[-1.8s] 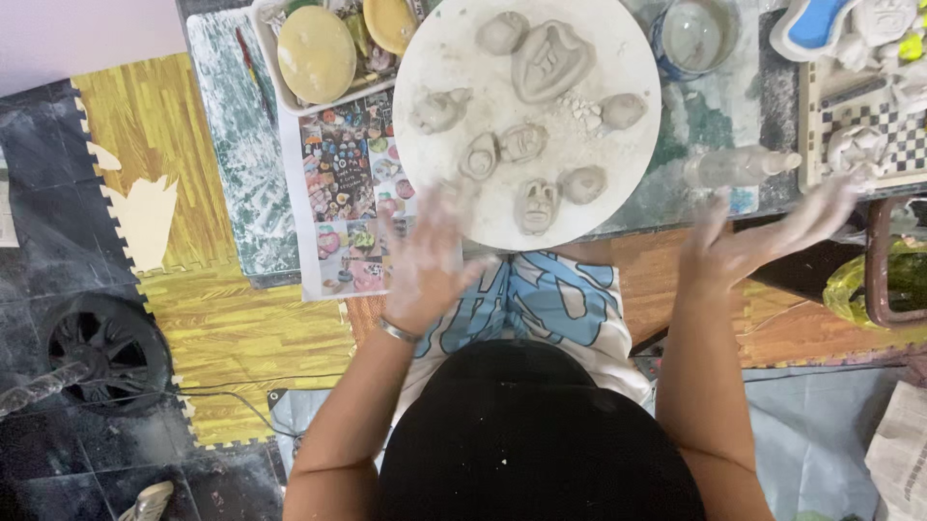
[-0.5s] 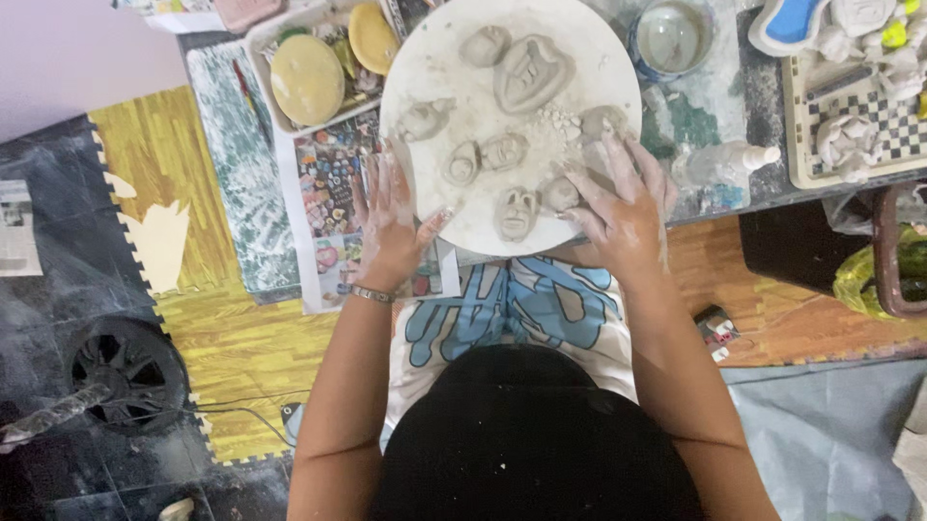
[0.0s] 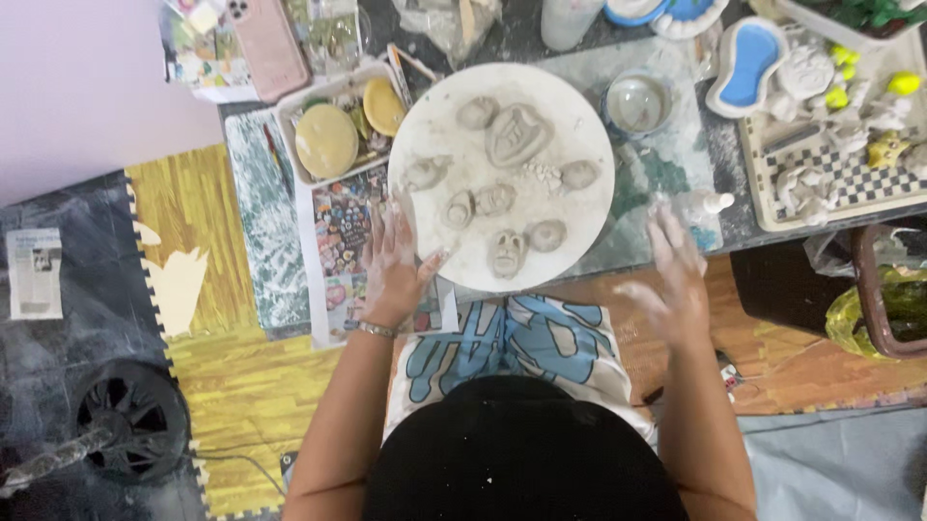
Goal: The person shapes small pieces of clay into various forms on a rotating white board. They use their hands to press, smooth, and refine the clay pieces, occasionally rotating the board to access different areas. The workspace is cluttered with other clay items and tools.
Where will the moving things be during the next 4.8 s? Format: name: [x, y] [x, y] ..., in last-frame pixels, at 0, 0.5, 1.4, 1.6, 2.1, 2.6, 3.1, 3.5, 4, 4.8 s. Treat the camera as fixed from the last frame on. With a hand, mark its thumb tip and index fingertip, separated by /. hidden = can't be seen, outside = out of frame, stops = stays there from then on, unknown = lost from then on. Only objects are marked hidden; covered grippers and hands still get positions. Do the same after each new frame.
round white rotating board: [501, 177] [496, 182] [486, 162] [489, 174] [499, 177] [499, 179] [493, 175] [502, 180] stops
left hand: [441, 255]/[395, 208] [443, 255]/[396, 217] [434, 246]/[385, 203] [452, 261]/[405, 220] [452, 263]/[413, 220] [456, 269]/[415, 224] [469, 282]/[437, 238] stops
right hand: [613, 288]/[651, 219] [582, 301]/[616, 237] [514, 263]/[536, 191] [496, 275]/[508, 211] [490, 274]/[513, 217] [503, 269]/[519, 211] [546, 227]/[602, 167] [543, 219]/[568, 156] [546, 229]/[569, 165] [516, 206]/[528, 147]

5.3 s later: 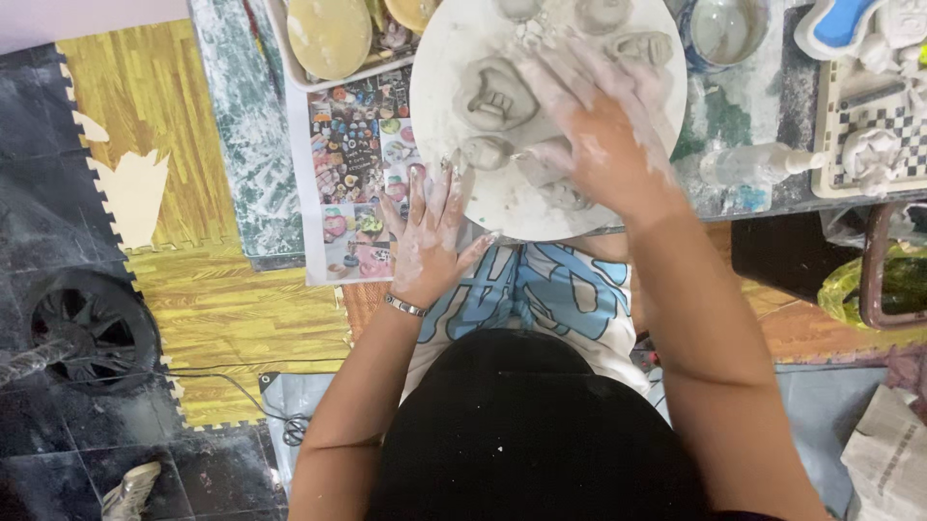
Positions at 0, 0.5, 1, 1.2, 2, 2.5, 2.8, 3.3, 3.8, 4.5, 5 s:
left hand: [489, 240]/[459, 178] [490, 242]/[465, 176] [511, 295]/[504, 219] [491, 255]/[458, 187] [533, 289]/[518, 231] [480, 223]/[436, 163] [473, 217]/[432, 158] [474, 219]/[433, 161] [524, 298]/[484, 227] [465, 238]/[413, 184] [479, 239]/[428, 182]
right hand: [537, 159]/[527, 61] [498, 134]/[480, 38] [556, 159]/[564, 70] [589, 182]/[605, 113] [624, 192]/[674, 132] [612, 179]/[661, 119] [581, 187]/[624, 100] [566, 182]/[611, 94] [655, 170]/[758, 126] [634, 184]/[690, 127] [632, 183]/[708, 124]

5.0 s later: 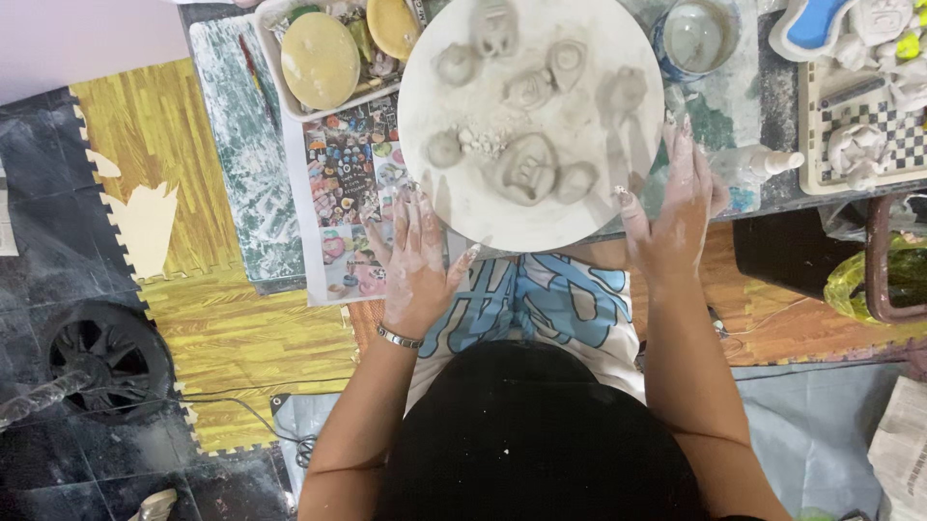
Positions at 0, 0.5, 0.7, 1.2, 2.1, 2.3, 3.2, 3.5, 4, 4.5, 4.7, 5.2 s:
left hand: [473, 252]/[421, 199] [471, 247]/[428, 191] [477, 248]/[443, 189] [501, 268]/[458, 203] [506, 279]/[489, 220] [517, 281]/[501, 225] [511, 275]/[497, 220] [511, 274]/[497, 219] [514, 296]/[476, 246] [471, 263]/[426, 214] [472, 271]/[430, 222] [480, 256]/[446, 196]
right hand: [615, 192]/[684, 133] [593, 205]/[650, 141] [576, 205]/[602, 147] [575, 199]/[632, 129] [599, 184]/[635, 130] [610, 174]/[645, 115] [578, 215]/[601, 172] [572, 214]/[599, 170] [544, 228]/[574, 170] [563, 199]/[587, 159] [564, 198]/[585, 161] [519, 237]/[538, 185]

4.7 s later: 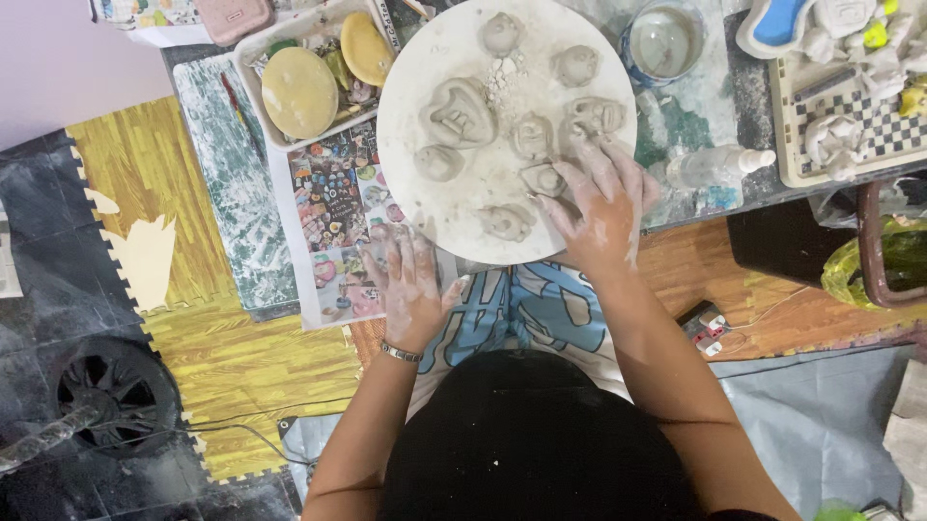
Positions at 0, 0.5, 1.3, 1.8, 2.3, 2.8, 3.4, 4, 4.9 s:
left hand: [463, 280]/[417, 234] [468, 264]/[430, 209] [474, 266]/[437, 208] [484, 273]/[453, 221] [484, 278]/[456, 221] [476, 279]/[447, 219] [436, 254]/[386, 196] [416, 207]/[336, 159] [498, 264]/[448, 204]
right hand: [545, 204]/[560, 166] [503, 244]/[515, 193] [491, 240]/[516, 182] [504, 229]/[529, 181] [492, 230]/[513, 173] [486, 244]/[501, 179] [570, 198]/[604, 142] [561, 203]/[603, 141] [579, 196]/[618, 138]

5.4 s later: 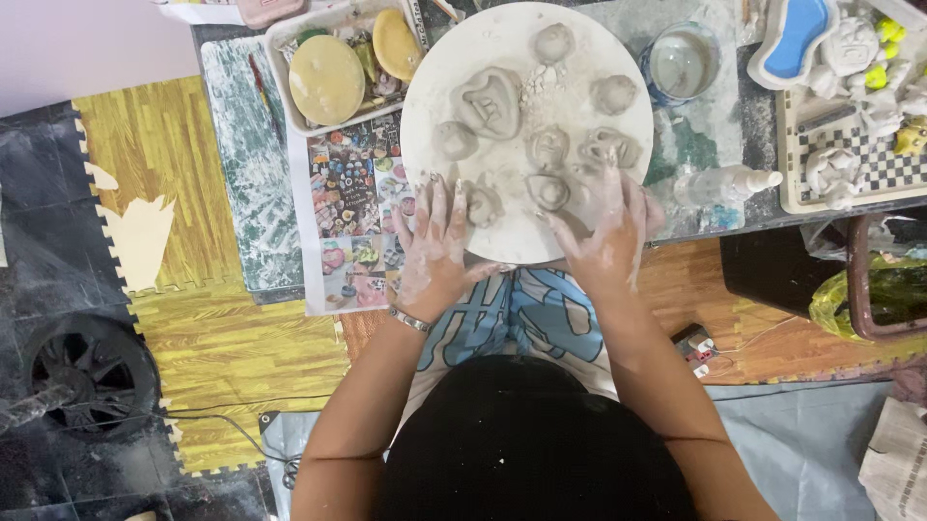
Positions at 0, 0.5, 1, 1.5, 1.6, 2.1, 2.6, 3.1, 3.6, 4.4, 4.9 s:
oblong skull-like clay face: [610, 148] [610, 148] [610, 148] [610, 148] [610, 148] [610, 148] [637, 140] [633, 150] [618, 158] [527, 54] [527, 54]
left hand: [499, 269]/[459, 187] [498, 259]/[442, 175] [500, 302]/[458, 216] [477, 267]/[441, 204] [474, 268]/[437, 201] [461, 258]/[429, 196] [450, 202]/[408, 144] [449, 200]/[410, 145] [453, 201]/[415, 149] [465, 257]/[426, 204] [465, 257]/[421, 206]
right hand: [550, 220]/[612, 163] [543, 216]/[571, 173] [488, 249]/[533, 186] [496, 228]/[513, 193] [497, 230]/[510, 195] [490, 248]/[522, 187] [601, 158]/[692, 84] [598, 172]/[680, 107] [598, 180]/[650, 121] [630, 186]/[670, 137] [636, 190]/[674, 142]

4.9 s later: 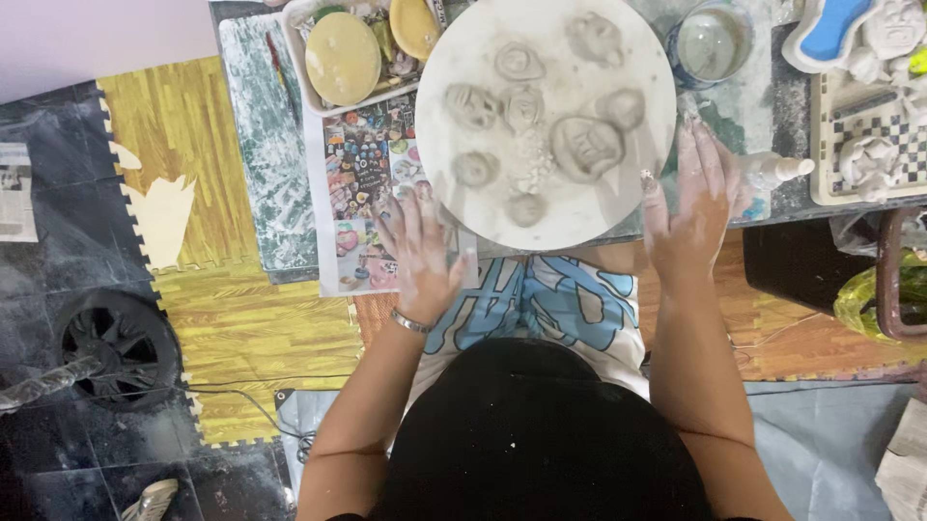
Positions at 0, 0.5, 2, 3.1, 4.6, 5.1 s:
round white rotating board: [546, 119] [538, 122] [537, 119] [543, 121] [550, 191] [538, 170]
oblong skull-like clay face: [472, 106] [472, 106] [472, 106] [612, 154] hidden hidden
left hand: [469, 247]/[424, 195] [516, 286]/[494, 231] [496, 260]/[476, 210] [482, 212]/[428, 127] [499, 231]/[430, 157] [492, 215]/[414, 145]
right hand: [643, 177]/[683, 126] [614, 193]/[641, 142] [596, 206]/[612, 182] [541, 214]/[590, 176] [550, 240]/[572, 216] [548, 221]/[587, 198]

